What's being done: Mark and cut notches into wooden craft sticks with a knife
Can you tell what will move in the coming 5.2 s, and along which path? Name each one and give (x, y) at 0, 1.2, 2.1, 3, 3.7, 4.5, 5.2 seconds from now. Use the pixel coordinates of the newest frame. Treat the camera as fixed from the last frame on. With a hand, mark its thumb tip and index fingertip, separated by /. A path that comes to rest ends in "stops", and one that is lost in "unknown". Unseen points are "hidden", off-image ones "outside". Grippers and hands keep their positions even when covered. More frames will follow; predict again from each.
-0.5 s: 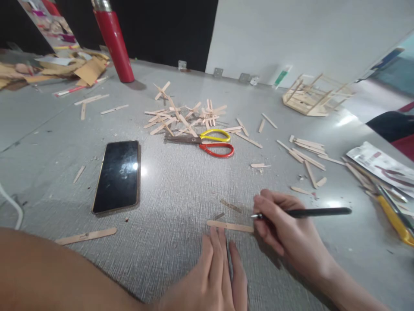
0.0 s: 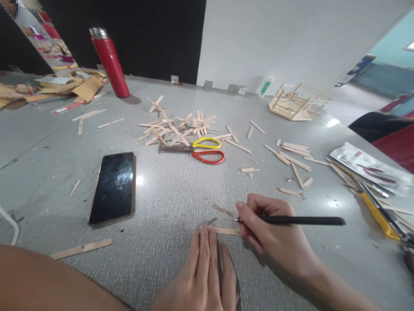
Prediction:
black pen: (291, 220) (273, 233) (273, 231) stops
left hand: (232, 277)/(225, 247) (232, 274)/(225, 244) (236, 279)/(226, 243) (234, 279)/(227, 243) (237, 281)/(226, 244) stops
right hand: (231, 203)/(249, 230) (219, 216)/(239, 242) (220, 214)/(239, 241) (220, 214)/(241, 240) (220, 212)/(239, 239) (220, 214)/(240, 241) (224, 214)/(243, 242)

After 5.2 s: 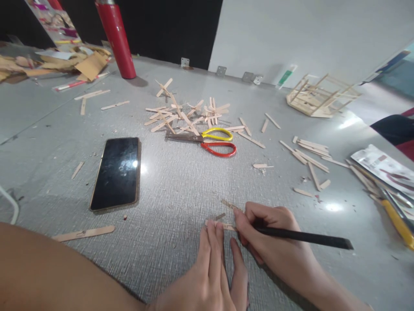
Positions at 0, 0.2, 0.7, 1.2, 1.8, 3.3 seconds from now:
right hand: (235, 211)/(254, 242) (236, 211)/(256, 243) (236, 210)/(252, 243) (236, 210)/(253, 243) (230, 209)/(248, 240) (239, 212)/(263, 240)

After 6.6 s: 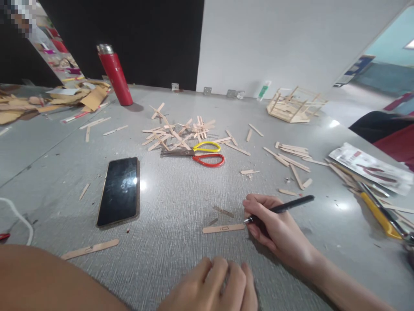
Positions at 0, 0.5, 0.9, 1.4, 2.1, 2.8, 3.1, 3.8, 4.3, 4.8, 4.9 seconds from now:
black pen: (280, 209) (280, 208) (280, 212) (278, 229) (282, 234) (282, 231) (282, 231) (281, 226) stops
wooden craft stick: (224, 228) (231, 236) (231, 231) (225, 230) stops
left hand: (234, 277)/(245, 265) (195, 237)/(208, 231) (200, 229)/(211, 226) (225, 265)/(228, 247) (222, 271)/(229, 246) (223, 270)/(227, 246) (224, 271)/(227, 246) (223, 274)/(228, 247) stops
right hand: (237, 201)/(255, 221) (240, 199)/(254, 216) (239, 199)/(256, 224) (225, 219)/(245, 239) (225, 214)/(247, 238) (229, 215)/(253, 234) (232, 215)/(254, 232) (232, 215)/(248, 238) (233, 216)/(253, 236) (231, 214)/(249, 238) (232, 215)/(250, 238)

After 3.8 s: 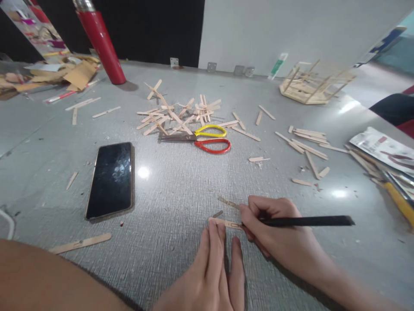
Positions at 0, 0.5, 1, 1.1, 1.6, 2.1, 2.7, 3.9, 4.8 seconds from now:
black pen: (299, 222) (299, 225) (297, 222) (297, 222) (296, 218) (313, 201) (220, 181) stops
wooden craft stick: (232, 225) (232, 224) (232, 225) (232, 225) (233, 225) (240, 220) (237, 219) (313, 225) (266, 210)
left hand: (230, 272)/(235, 243) (232, 274)/(236, 244) (231, 273)/(236, 244) (231, 273)/(236, 243) (233, 273)/(236, 243) (248, 280)/(250, 269) (214, 219)/(215, 229) (273, 190)/(278, 202) (248, 195)/(248, 198)
right hand: (240, 208)/(259, 234) (241, 209)/(265, 232) (240, 207)/(260, 235) (240, 208)/(262, 235) (238, 208)/(258, 232) (262, 177)/(267, 203) (279, 179)/(262, 161) (258, 184)/(260, 172) (256, 183)/(258, 172)

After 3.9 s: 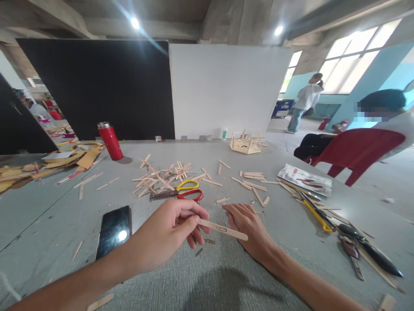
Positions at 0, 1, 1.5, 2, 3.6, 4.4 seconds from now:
wooden craft stick: (222, 229) (209, 230) (190, 194) (187, 193) (223, 273) (216, 292)
yellow and black utility knife: (316, 213) (316, 213) (316, 213) (316, 213) (261, 199) (268, 215)
left hand: (203, 216)/(209, 222) (199, 223)/(201, 225) (195, 196)/(189, 203) (193, 195)/(192, 203) (215, 298)/(221, 294) (216, 271)/(217, 271)
right hand: (221, 218)/(220, 209) (221, 218)/(220, 209) (220, 219)/(219, 210) (221, 219)/(220, 210) (251, 195)/(262, 191) (257, 206)/(264, 204)

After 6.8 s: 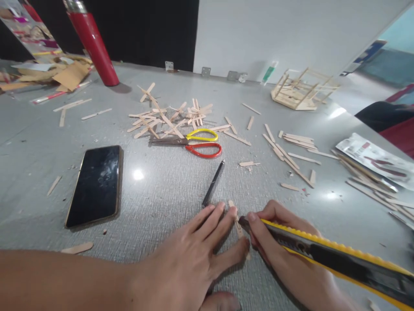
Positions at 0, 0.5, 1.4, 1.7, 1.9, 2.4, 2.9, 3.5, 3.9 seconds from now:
yellow and black utility knife: (330, 257) (323, 254) (324, 257) (327, 258) (327, 265) (336, 267) (337, 265) (341, 273) (345, 266)
right hand: (247, 212)/(260, 236) (246, 213)/(260, 236) (245, 214)/(258, 237) (245, 211)/(259, 238) (244, 214)/(261, 240) (249, 213)/(263, 241) (245, 214)/(258, 239) (248, 227)/(253, 232) (249, 213)/(264, 240)

